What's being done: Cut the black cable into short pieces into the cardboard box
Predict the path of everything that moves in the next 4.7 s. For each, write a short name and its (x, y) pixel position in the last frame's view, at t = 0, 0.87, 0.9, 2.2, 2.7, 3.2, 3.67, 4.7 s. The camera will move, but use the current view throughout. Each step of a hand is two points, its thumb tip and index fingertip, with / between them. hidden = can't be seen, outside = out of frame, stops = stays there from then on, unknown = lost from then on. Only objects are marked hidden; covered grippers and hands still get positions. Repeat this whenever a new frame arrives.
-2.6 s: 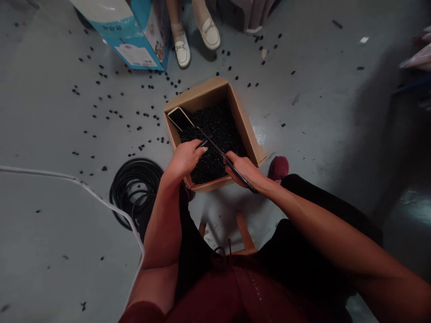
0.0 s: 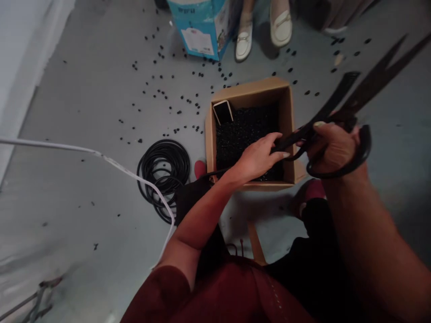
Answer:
large black-handled scissors: (345, 115) (365, 116) (355, 121) (340, 121) (289, 149) (287, 153) (282, 152) (257, 172)
long black cable: (286, 143) (294, 140) (292, 140) (278, 128) (260, 117) (261, 129) (259, 130) (240, 150)
left hand: (288, 154)/(286, 139) (290, 151)/(291, 144) (291, 150)/(292, 142) (273, 135)/(272, 136) (256, 124)/(258, 123) (260, 134)/(263, 128) (258, 135)/(259, 131) (239, 154)/(235, 157)
right hand: (312, 128)/(323, 122) (319, 126)/(335, 114) (313, 128)/(328, 117) (309, 127)/(318, 119) (276, 160)/(274, 152) (273, 163)/(274, 154) (274, 162)/(273, 160) (258, 181)/(253, 178)

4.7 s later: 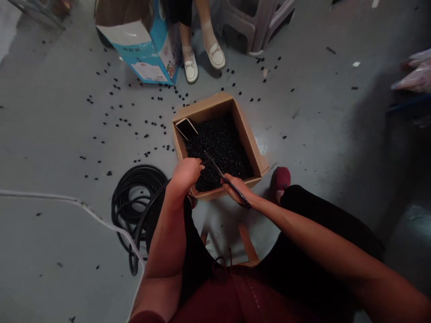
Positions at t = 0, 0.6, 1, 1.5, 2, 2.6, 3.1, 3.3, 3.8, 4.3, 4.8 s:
large black-handled scissors: (224, 178) (226, 180) (224, 183) (227, 179) (228, 170) (231, 167) stops
long black cable: (203, 162) (205, 164) (203, 166) (206, 165) (207, 146) (210, 144) (213, 147) (213, 149) stops
left hand: (202, 167)/(201, 170) (204, 168)/(202, 172) (202, 170)/(200, 173) (203, 167)/(201, 171) (204, 150)/(207, 151) (209, 149)/(212, 144) (212, 152)/(216, 149) (214, 155)/(218, 151) (215, 154)/(217, 155) (212, 154)/(213, 160) unknown
right hand: (226, 186)/(222, 185) (219, 182)/(225, 189) (218, 185)/(224, 192) (220, 178)/(225, 187) (222, 172)/(223, 178) (224, 172)/(225, 174) stops

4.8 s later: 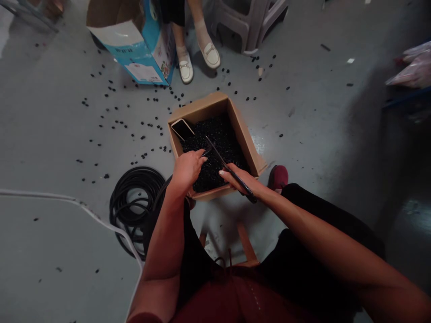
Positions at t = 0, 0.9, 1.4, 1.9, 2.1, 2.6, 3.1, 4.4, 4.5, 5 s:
long black cable: (205, 153) (204, 155) (202, 148) (198, 145) (195, 144) (195, 143) (198, 145) (210, 143) (211, 143) (208, 147)
right hand: (219, 173)/(224, 176) (226, 179)/(224, 179) (221, 177)/(223, 175) (222, 169)/(219, 172) (222, 170)/(217, 174) (228, 174)/(218, 178) (233, 174)/(221, 178) (226, 174)/(220, 175) (227, 173)/(220, 174) (222, 176)/(223, 172)

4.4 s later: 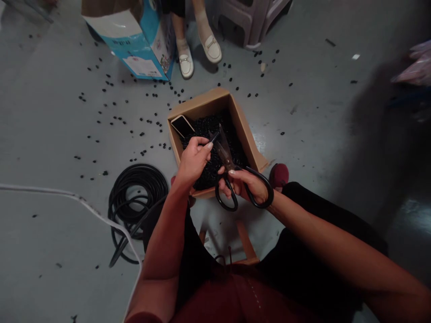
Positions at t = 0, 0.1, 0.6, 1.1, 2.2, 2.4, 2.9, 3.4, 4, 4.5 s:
large black-handled scissors: (230, 166) (231, 165) (231, 165) (233, 162) (230, 157) (229, 158) (228, 160) (229, 162) (225, 170) (229, 159)
long black cable: (211, 140) (212, 140) (209, 144) (213, 146) (205, 138) (206, 146) (204, 139) (203, 138) (197, 140) (214, 147)
left hand: (210, 144)/(209, 143) (210, 145)/(208, 144) (209, 149)/(211, 145) (211, 155)/(208, 143) (203, 149)/(202, 141) (203, 154)/(203, 149) (201, 149)/(201, 140) (199, 147)/(198, 138) (194, 150)/(193, 143) (211, 156)/(209, 146)
right hand: (228, 172)/(221, 173) (229, 171)/(222, 172) (224, 175)/(224, 170) (225, 168)/(226, 168) (223, 164)/(222, 165) (224, 166)/(220, 165) (226, 170)/(219, 167) (226, 175)/(220, 167) (226, 181)/(222, 177) (234, 171)/(232, 157)

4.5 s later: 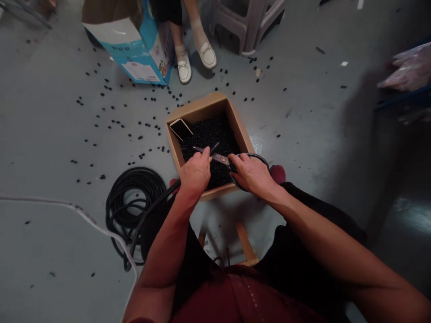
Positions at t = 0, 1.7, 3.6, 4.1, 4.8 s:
large black-handled scissors: (228, 161) (232, 159) (233, 154) (231, 158) (233, 160)
long black cable: (213, 150) (182, 139) hidden (201, 140) (211, 140)
left hand: (210, 159)/(208, 148) (193, 146)/(191, 139) unknown
right hand: (233, 172)/(230, 159) (241, 170)/(235, 156) (229, 159)/(224, 157) (235, 150)/(225, 165) (236, 152)/(220, 164)

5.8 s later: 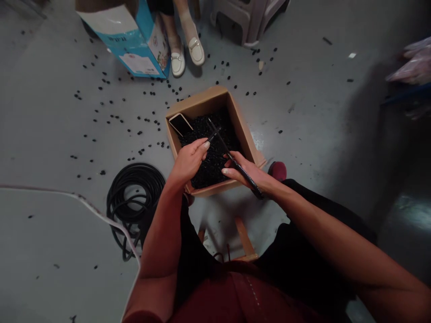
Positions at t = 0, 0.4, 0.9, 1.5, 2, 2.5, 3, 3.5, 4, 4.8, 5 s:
large black-handled scissors: (232, 159) (233, 159) (228, 160) (227, 165) (239, 147) (247, 143) (244, 142) (231, 154) (229, 157) (228, 160) (227, 162)
long black cable: (211, 139) (213, 142) (209, 145) (205, 151) (218, 154) (224, 154) (213, 142) (204, 132) (209, 138) (207, 145) (208, 145)
right hand: (222, 172)/(223, 158) (223, 171)/(223, 161) (227, 170)/(225, 169) (228, 173)/(225, 174) (227, 154)/(230, 150) (232, 148)/(238, 143) (233, 145)/(235, 145) (219, 164)/(222, 153) (220, 167)/(221, 155) (227, 171)/(226, 171) (226, 171)/(225, 171)

